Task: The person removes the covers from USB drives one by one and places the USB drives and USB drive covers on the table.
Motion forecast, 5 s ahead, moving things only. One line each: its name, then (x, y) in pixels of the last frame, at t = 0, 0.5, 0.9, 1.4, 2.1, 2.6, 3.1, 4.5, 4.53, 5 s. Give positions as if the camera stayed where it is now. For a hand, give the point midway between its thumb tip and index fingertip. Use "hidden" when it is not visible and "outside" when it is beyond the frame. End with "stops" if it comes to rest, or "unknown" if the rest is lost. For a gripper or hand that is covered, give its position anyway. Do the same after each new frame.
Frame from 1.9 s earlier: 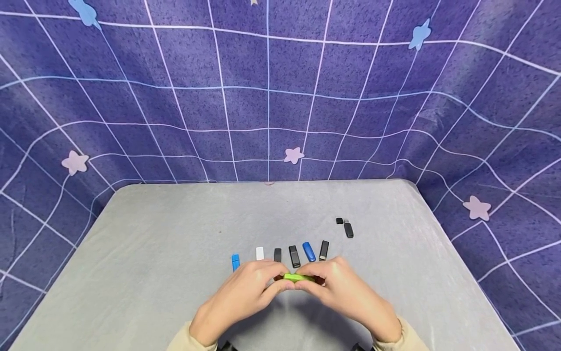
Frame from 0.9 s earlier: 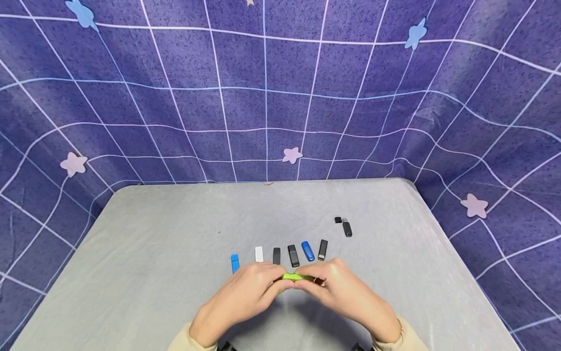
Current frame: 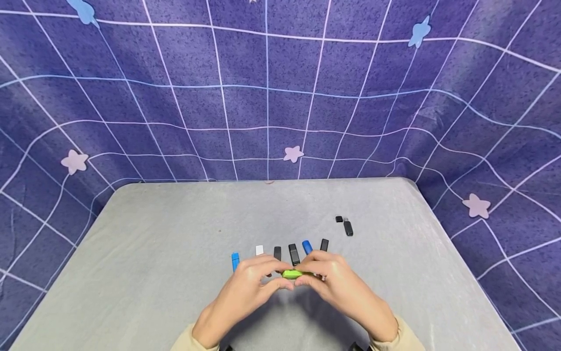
green USB drive: (297, 274) (297, 276) (295, 276) (294, 278) (293, 281) (293, 281) (292, 278) (290, 287) stops
green USB cap: (286, 274) (285, 274) (284, 272) (282, 274) (281, 277) (281, 277) (281, 276) (281, 285) stops
left hand: (288, 278) (288, 277) (287, 279) (281, 280) (281, 280) (282, 281) (283, 280) (281, 297) stops
right hand: (286, 281) (284, 280) (281, 282) (281, 284) (282, 286) (282, 286) (281, 284) (285, 299) stops

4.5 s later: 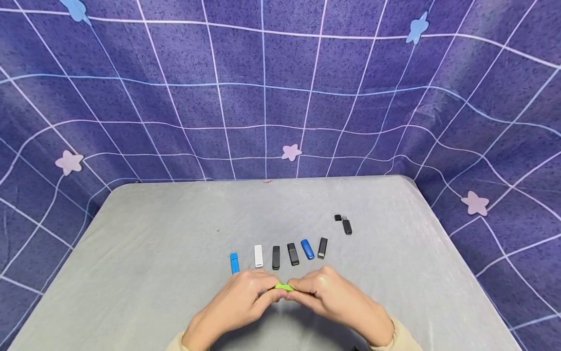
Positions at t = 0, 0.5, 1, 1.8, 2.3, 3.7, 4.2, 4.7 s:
green USB drive: (288, 288) (289, 289) (336, 260) (337, 255) (336, 254) (337, 242) stops
green USB cap: (279, 286) (279, 286) (263, 279) (239, 267) (243, 274) (261, 253) (271, 243) (274, 238)
right hand: (284, 299) (287, 301) (320, 267) (328, 259) (327, 258) (331, 245) (328, 242) (327, 241)

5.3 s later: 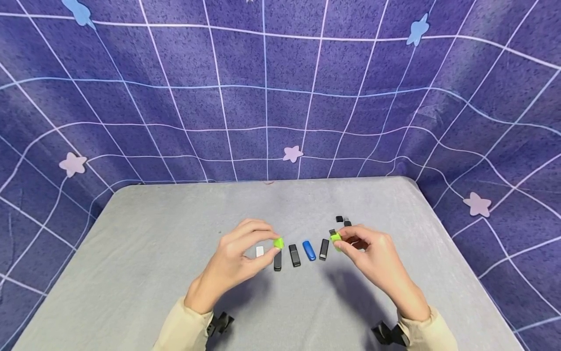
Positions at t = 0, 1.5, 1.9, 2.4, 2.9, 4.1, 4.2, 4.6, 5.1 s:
green USB drive: (337, 240) (337, 218) (337, 217) (336, 213) (332, 213) (331, 211) (332, 211) (331, 213) (332, 217)
green USB cap: (279, 243) (293, 216) (295, 212) (300, 208) (302, 207) (319, 207) (318, 207) stops
left hand: (273, 242) (287, 218) (289, 213) (294, 210) (296, 207) (313, 208) stops
right hand: (330, 241) (334, 217) (333, 214) (333, 212) (329, 211) (327, 208) (328, 208) (329, 211) (329, 215)

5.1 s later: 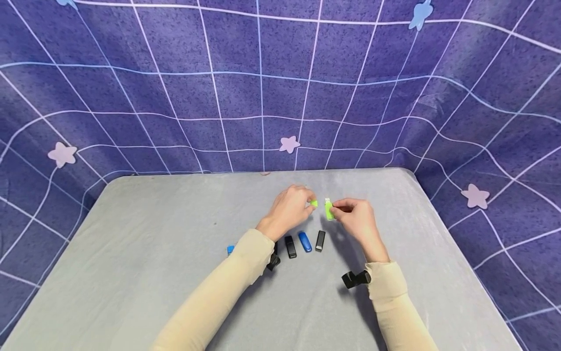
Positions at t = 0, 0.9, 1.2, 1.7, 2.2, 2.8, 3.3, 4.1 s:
green USB drive: (329, 210) (327, 214) (327, 215) (327, 217) stops
green USB cap: (314, 204) (316, 206) (317, 208) (319, 211) stops

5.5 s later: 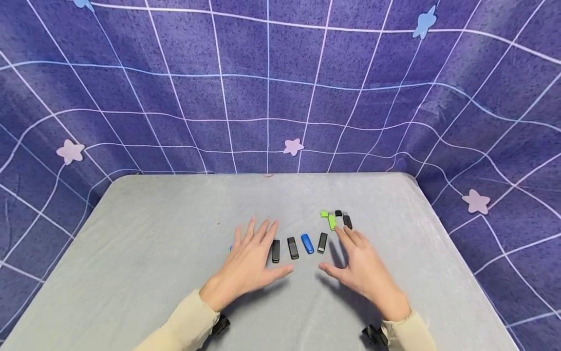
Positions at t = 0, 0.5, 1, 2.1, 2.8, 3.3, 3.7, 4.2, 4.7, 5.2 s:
black USB drive with silver trim: (322, 243) (322, 243) (323, 241) (320, 241) (323, 238) (316, 244) (299, 253) (291, 264) (290, 270) (289, 274)
left hand: (279, 243) (261, 262) (258, 263) (258, 262) (263, 259) (269, 256) (274, 255) (278, 260) (281, 270) (280, 281)
right hand: (322, 245) (317, 239) (317, 243) (313, 244) (318, 242) (311, 247) (294, 258) (285, 266) (280, 271) (278, 277)

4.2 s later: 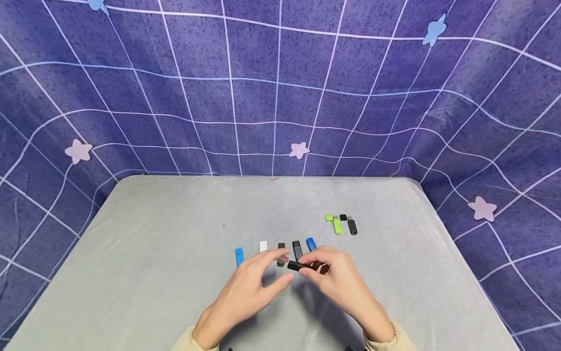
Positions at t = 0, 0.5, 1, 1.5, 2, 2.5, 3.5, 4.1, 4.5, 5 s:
black USB drive with silver trim: (298, 267) (298, 273) (296, 278) (296, 281) stops
left hand: (286, 263) (289, 273) (287, 284) (288, 288) (283, 290) stops
right hand: (292, 269) (288, 274) (286, 280) (286, 286) (283, 289) (282, 290) (286, 292) (282, 287) (282, 290) (286, 293)

